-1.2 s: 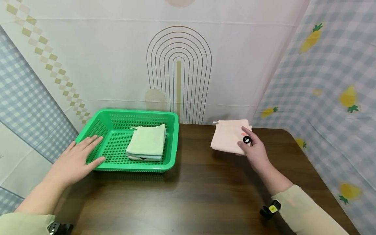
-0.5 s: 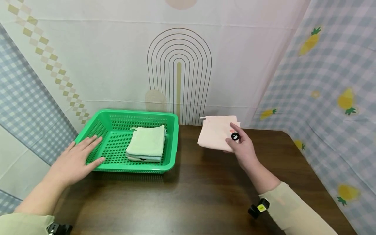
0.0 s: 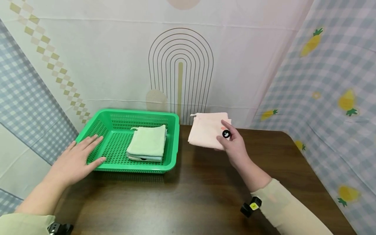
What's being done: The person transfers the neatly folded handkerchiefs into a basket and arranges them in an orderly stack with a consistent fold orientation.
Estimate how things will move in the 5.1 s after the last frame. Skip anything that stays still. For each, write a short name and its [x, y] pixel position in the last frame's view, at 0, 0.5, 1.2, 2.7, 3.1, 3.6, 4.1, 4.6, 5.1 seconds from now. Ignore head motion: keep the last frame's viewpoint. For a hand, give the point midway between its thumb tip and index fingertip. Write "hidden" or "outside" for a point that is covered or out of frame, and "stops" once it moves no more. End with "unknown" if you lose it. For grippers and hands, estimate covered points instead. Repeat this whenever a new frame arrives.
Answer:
folded pink handkerchief: [209, 131] [195, 128] [174, 131] [145, 133] [144, 135] [144, 136] [145, 138] [145, 139] hidden
right hand: [220, 128] [206, 126] [185, 128] [153, 127] [152, 129] [154, 132] [154, 130] [155, 128] unknown

